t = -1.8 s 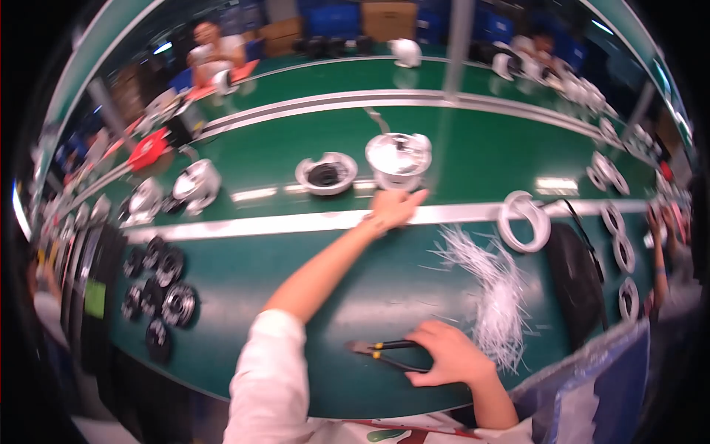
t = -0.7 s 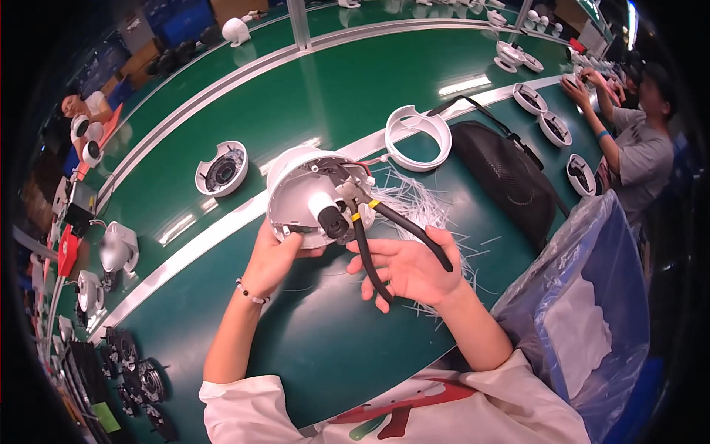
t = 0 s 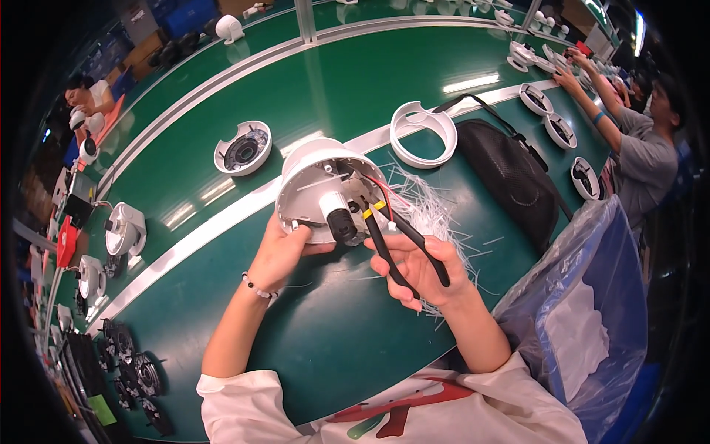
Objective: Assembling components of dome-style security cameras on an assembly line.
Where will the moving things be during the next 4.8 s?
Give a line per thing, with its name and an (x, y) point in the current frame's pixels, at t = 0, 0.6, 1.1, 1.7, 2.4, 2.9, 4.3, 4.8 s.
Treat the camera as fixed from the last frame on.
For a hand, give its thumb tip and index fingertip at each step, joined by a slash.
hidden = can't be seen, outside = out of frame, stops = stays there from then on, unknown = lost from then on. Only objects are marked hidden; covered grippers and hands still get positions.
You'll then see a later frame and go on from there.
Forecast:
yellow and black cutting pliers: (378, 216) (398, 332) (417, 310) (407, 266) (361, 246) (368, 236) (399, 230) (401, 237)
white base housing with wires: (328, 192) (301, 161) (199, 133) (328, 83) stops
white base housing with wires: (125, 230) (125, 230) (125, 230) (150, 200) (302, 211) (311, 219) (249, 124) (249, 124)
black disc with circuit board: (113, 264) (113, 264) (113, 264) (113, 264) (113, 264) (113, 264) (180, 199) (155, 310)
left hand: (310, 228)/(310, 193) (295, 199)/(286, 169) (196, 149)/(206, 139) (152, 210)/(157, 199) (280, 254)/(269, 209) (291, 265)/(282, 214) (204, 189)/(182, 176) (164, 310)/(153, 309)
right hand: (429, 238)/(366, 244) (465, 338)/(370, 321) (469, 338)/(380, 307) (470, 304)/(367, 279) (400, 273)/(343, 274) (406, 257)/(347, 266) (441, 254)/(381, 252) (441, 262)/(380, 259)

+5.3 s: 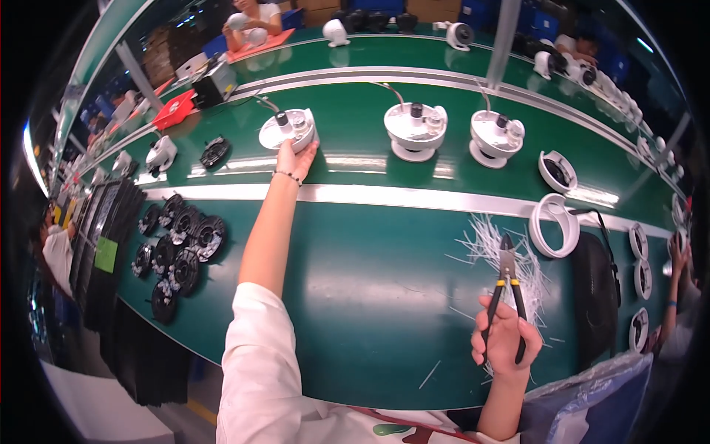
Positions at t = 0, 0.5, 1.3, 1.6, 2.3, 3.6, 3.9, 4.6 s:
yellow and black cutting pliers: (507, 286) (500, 288) (517, 282) (516, 296) (404, 326) hidden hidden hidden
white base housing with wires: (287, 132) (448, 234) (448, 246) (411, 169) (558, 154) stops
white foam packing sheet: outside outside outside outside outside (584, 436) (639, 407) (637, 357)
left hand: (295, 136)/(306, 137) (423, 258)/(432, 228) (426, 265)/(434, 236) (410, 193)/(416, 184) (361, 162)/(374, 158) (485, 208)/(488, 177) (639, 376)/(650, 298) (590, 385)/(610, 348)
right hand: (527, 321)/(484, 297) (516, 320)/(460, 309) (517, 316)/(475, 302) (516, 335)/(473, 313) (370, 347)/(391, 305) (608, 433)/(613, 425) (618, 398)/(638, 387) (656, 349)/(669, 333)

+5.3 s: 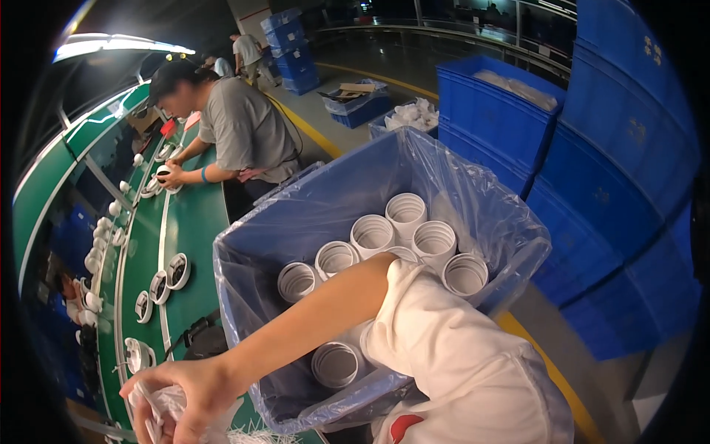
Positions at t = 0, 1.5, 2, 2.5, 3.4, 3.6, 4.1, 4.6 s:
white notched plastic ring: (190, 419) (190, 419) (190, 419) (190, 417) outside outside outside outside
left hand: (201, 414)/(144, 402) (243, 425)/(226, 398) outside outside unknown
right hand: outside/(133, 397) (356, 237)/(335, 223) outside (202, 441)/(198, 427) outside outside outside outside

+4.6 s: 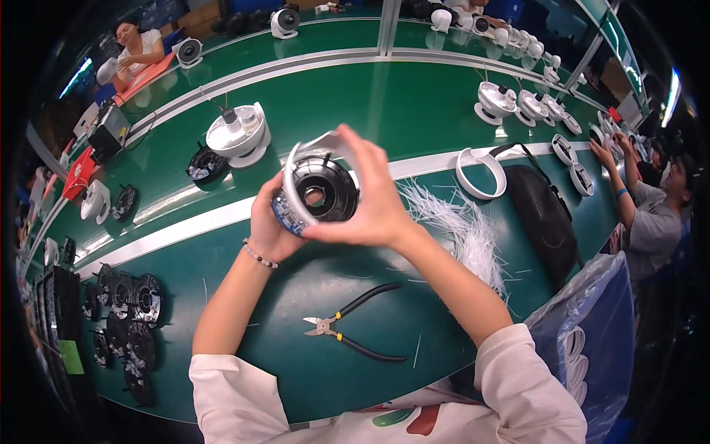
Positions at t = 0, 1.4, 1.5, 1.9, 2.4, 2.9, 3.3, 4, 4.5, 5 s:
yellow and black cutting pliers: (342, 326) (342, 326) (342, 326) (342, 326) (342, 326) (342, 326) (344, 329) (397, 62) (393, 73) (407, 72)
black disc with circuit board: (316, 195) (325, 203) (324, 204) (323, 209) (287, 182) (229, 157) (360, 106) stops
white notched plastic ring: (324, 180) (325, 200) (324, 200) (320, 205) (283, 178) (229, 156) (358, 104) stops
left hand: (273, 168)/(317, 163) (277, 184)/(318, 170) (267, 183)/(320, 170) (261, 184)/(327, 172) (245, 175)/(270, 160) (202, 157)/(203, 156) (233, 107)/(223, 86) (342, 94)/(337, 97) (358, 90)/(353, 93) (372, 84)/(366, 87)
right hand: (317, 223)/(360, 124) (314, 253)/(353, 147) (312, 255)/(348, 149) (311, 259)/(340, 154) (316, 217)/(341, 132) (408, 369)/(370, 307) (402, 341)/(356, 301) (427, 63)/(411, 44) (422, 74)/(407, 56) (434, 73)/(421, 56)

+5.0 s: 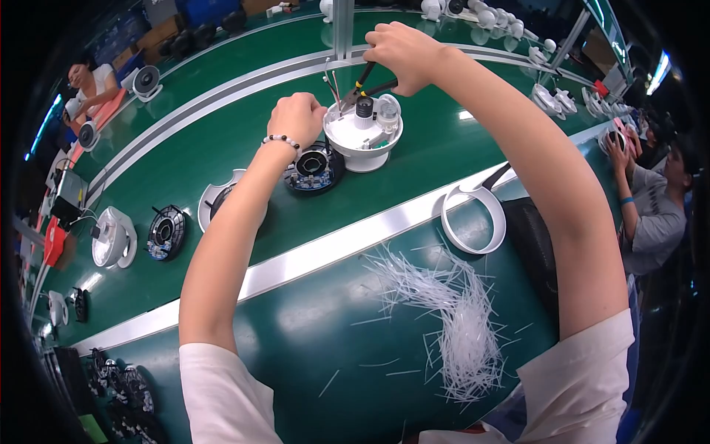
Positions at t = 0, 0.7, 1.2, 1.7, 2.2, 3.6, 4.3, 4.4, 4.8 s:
yellow and black cutting pliers: (363, 87) (406, 56) (420, 42) (330, 88) (263, 115) (171, 145) (200, 131) (205, 129) (218, 30)
black disc with circuit board: (313, 168) (313, 168) (361, 154) (158, 351) (165, 370) stops
black disc with circuit board: (166, 232) (166, 232) (166, 232) (166, 232) (235, 188) outside stops
left hand: (318, 109)/(312, 114) (350, 111)/(348, 116) (370, 186)/(361, 174) (183, 376)/(166, 362) (232, 217)/(229, 202) outside/(125, 439) (191, 164)/(191, 162) (188, 162)/(189, 162) (228, 185)/(228, 179)
right hand: (400, 82)/(379, 61) (443, 62)/(431, 40) (462, 53)/(445, 19) (385, 77)/(359, 46) (337, 82)/(292, 51) (205, 110)/(173, 113) (233, 100)/(211, 99) (239, 99)/(220, 97) (262, 35)/(252, 6)

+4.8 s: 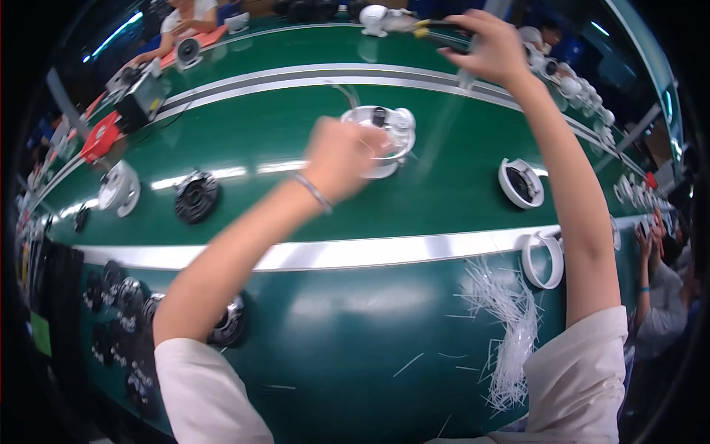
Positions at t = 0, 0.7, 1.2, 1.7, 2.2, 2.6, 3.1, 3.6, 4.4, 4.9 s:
yellow and black cutting pliers: (425, 28) (352, 407) (355, 413) stops
white notched plastic ring: (543, 260) (543, 260) (543, 260) (538, 255) (383, 339) (379, 345) (395, 324) (386, 330) (380, 339) (388, 279)
black disc with circuit board: (196, 196) (218, 188) (315, 329) (373, 336) (377, 333) (378, 338) (387, 337) (393, 355) (391, 362) (377, 386)
left hand: (388, 159)/(383, 154) (215, 179)/(202, 163) (318, 317)/(325, 283) (350, 313)/(365, 274) (347, 276)/(369, 283) (354, 286)/(373, 291) (354, 286)/(373, 280) (344, 286)/(389, 288) (358, 313)/(395, 297) (346, 234)/(395, 236)
right hand: (451, 51)/(451, 24) (385, 405)/(365, 375) (493, 293)/(513, 270) (521, 296)/(524, 292) (392, 382)/(396, 373) (371, 372)/(405, 298) (377, 365)/(436, 271) (372, 378)/(427, 283) (358, 372)/(420, 295) (395, 313)/(417, 283)

